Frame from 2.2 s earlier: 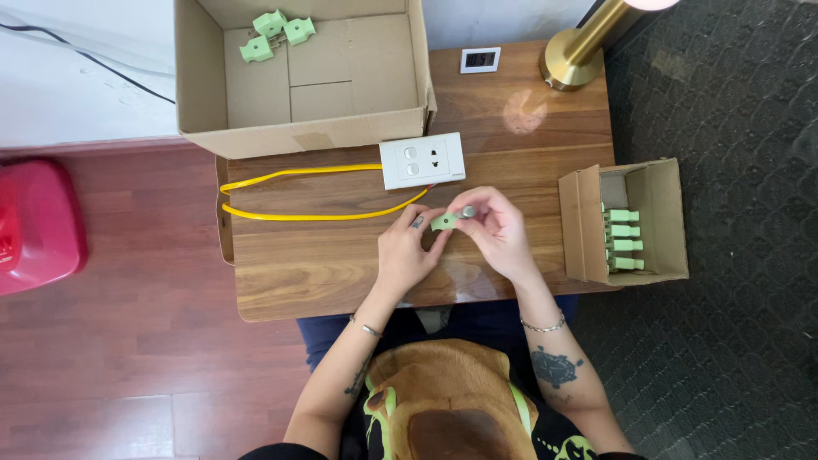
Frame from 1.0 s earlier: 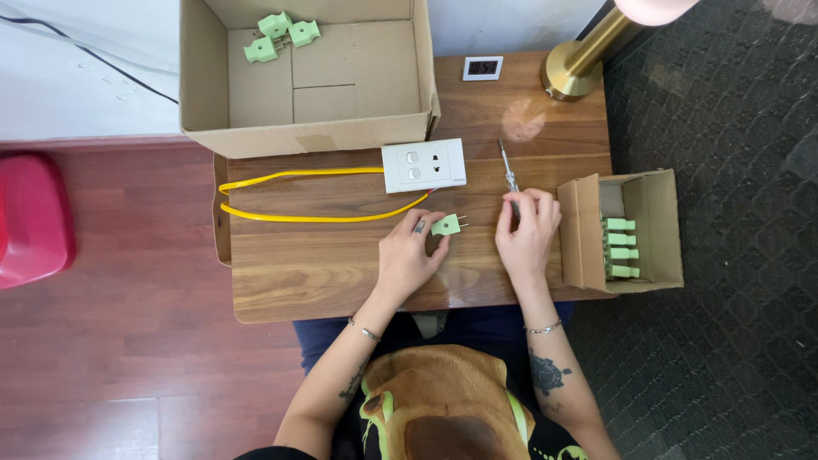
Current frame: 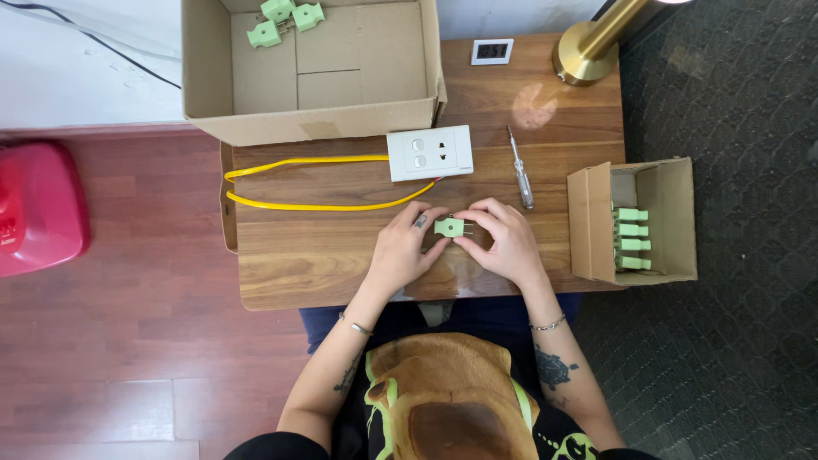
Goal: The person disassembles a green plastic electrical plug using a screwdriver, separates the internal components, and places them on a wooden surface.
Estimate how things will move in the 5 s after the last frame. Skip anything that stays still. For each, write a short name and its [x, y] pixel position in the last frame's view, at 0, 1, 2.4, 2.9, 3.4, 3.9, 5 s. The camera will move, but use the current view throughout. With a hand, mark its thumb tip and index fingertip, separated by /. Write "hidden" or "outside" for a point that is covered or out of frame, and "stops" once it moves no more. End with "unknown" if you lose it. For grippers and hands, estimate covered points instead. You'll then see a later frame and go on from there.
green plug cover half: [449, 226] [466, 202] [472, 193] stops
right hand: [455, 237]/[458, 216] [470, 214]/[476, 191] [483, 204]/[479, 203] [471, 222]/[470, 220] [472, 221]/[470, 223] [483, 213]/[481, 214] [468, 233]/[468, 233]

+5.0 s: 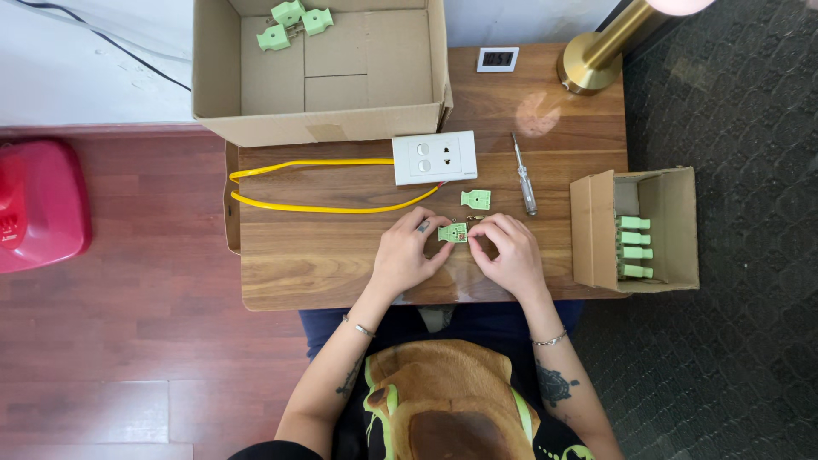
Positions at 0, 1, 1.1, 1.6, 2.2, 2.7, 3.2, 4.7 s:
brass plug prong: [469, 236] [482, 214] stops
left hand: [447, 247]/[448, 227] [447, 247]/[447, 227] [447, 247]/[447, 227] [447, 244]/[448, 220] [429, 209]/[429, 205] [437, 242]/[436, 238] stops
right hand: [471, 238]/[471, 238] [491, 215]/[489, 210] [486, 220]/[482, 213] [460, 243]/[461, 225] stops

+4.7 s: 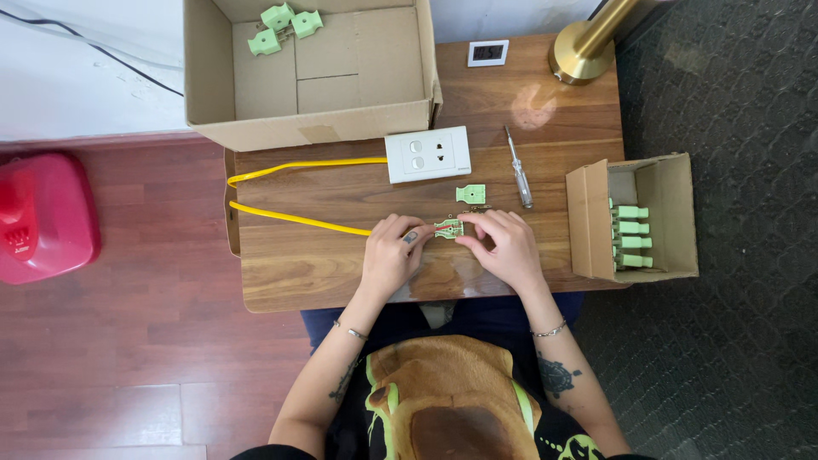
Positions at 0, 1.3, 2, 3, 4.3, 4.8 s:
brass plug prong: [468, 213] [468, 213] [468, 213] [472, 212] [456, 225] [457, 225]
brass plug prong: [477, 208] hidden [461, 231] [464, 231] hidden hidden
right hand: [457, 237]/[459, 220] [466, 231]/[465, 232] [463, 231]/[461, 230] [483, 212]/[483, 214] [455, 229]/[457, 223] [460, 228]/[457, 222]

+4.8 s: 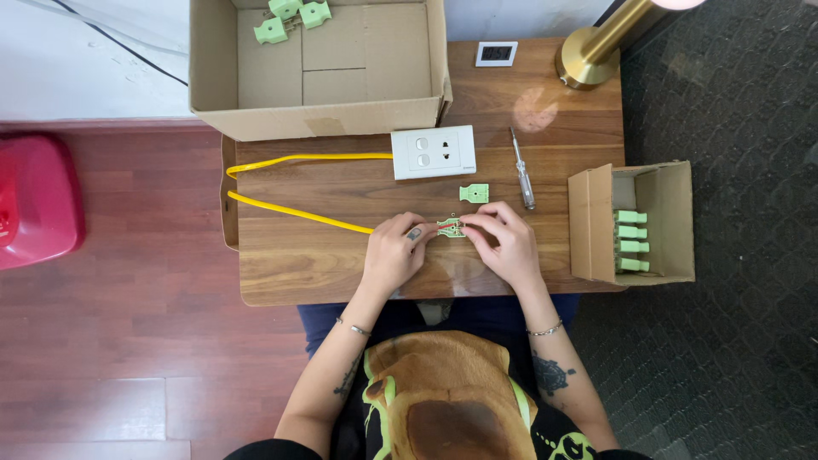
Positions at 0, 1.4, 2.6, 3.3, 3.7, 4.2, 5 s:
green plug cover half: [474, 193] [474, 196] [452, 227] [453, 228] [453, 232] [455, 236] hidden
left hand: [434, 230]/[435, 231] [433, 231]/[436, 231] [433, 231]/[433, 232] [432, 232]/[433, 231] [450, 241]/[441, 226] stops
right hand: [464, 227]/[463, 221] [472, 210]/[483, 191] [455, 236]/[457, 217] [454, 237]/[456, 218] [456, 239]/[458, 225] [461, 235]/[462, 226] [462, 239]/[465, 237]

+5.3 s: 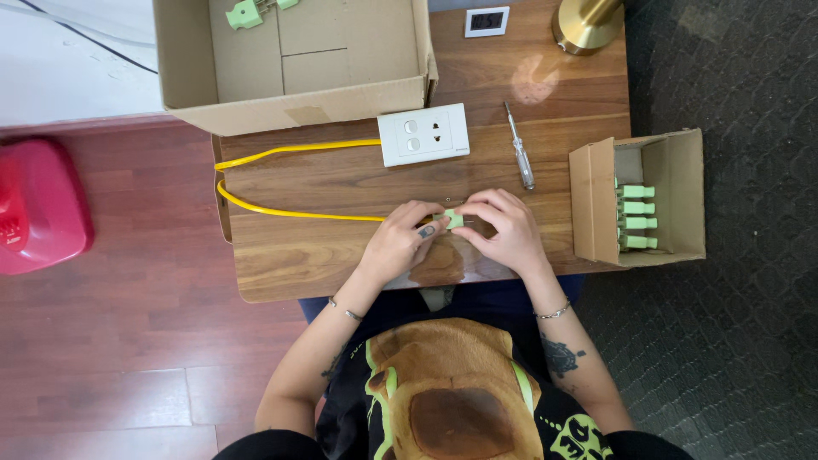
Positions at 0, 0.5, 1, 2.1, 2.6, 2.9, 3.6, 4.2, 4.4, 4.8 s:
green plug base half: [452, 218] [448, 217] [448, 217] [454, 215] [453, 217] [453, 215] [451, 220] [449, 207] [445, 198] [449, 191]
green plug cover half: hidden hidden hidden hidden hidden hidden hidden [451, 209] [446, 196] [450, 191]
brass plug prong: hidden hidden hidden hidden hidden hidden hidden [464, 199] [462, 185] [464, 178]
left hand: [442, 225]/[444, 226] [438, 203]/[443, 203] [445, 202]/[444, 204] [445, 223]/[444, 219] [444, 225]/[445, 218] [443, 226]/[439, 224] [435, 228]/[448, 222] [439, 219]/[443, 205] [441, 211]/[441, 196] [442, 204]/[445, 195]
right hand: [453, 226]/[456, 213] [452, 226]/[453, 207] [451, 226]/[454, 207] [451, 224]/[452, 205] [451, 225]/[452, 206] [450, 224]/[452, 206] [450, 232]/[454, 209] [477, 195]/[464, 183] [468, 203]/[467, 197] [462, 202]/[463, 200]

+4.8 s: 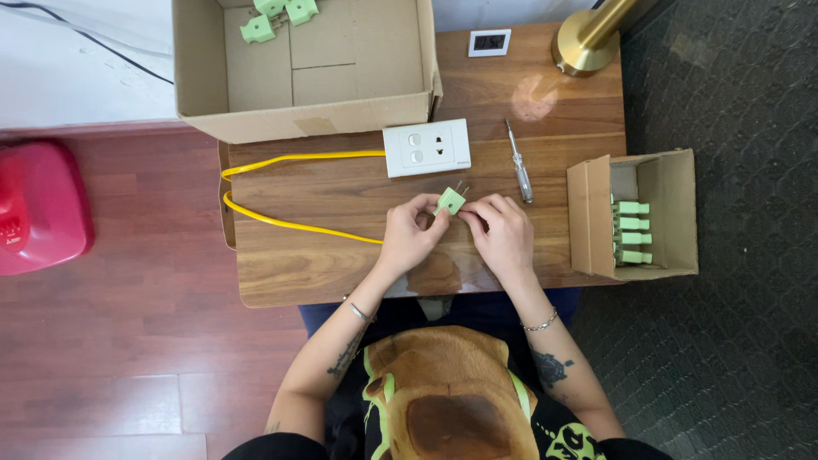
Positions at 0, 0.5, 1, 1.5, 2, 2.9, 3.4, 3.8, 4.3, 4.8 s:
clear-handled tester screwdriver: [518, 160] [518, 160] [518, 160] [518, 160] [518, 160] [528, 170] [486, 227] [484, 226] stops
small metal screw: hidden [464, 211] [464, 206] [453, 205] [453, 205] [448, 199] stops
right hand: [463, 213]/[464, 212] [466, 214]/[467, 213] [465, 204]/[464, 207] [452, 203]/[454, 204] [453, 203]/[457, 201] [528, 186]/[542, 188] [493, 236]/[495, 229] [490, 234]/[491, 230] [492, 226]/[499, 229] [495, 224]/[496, 221]

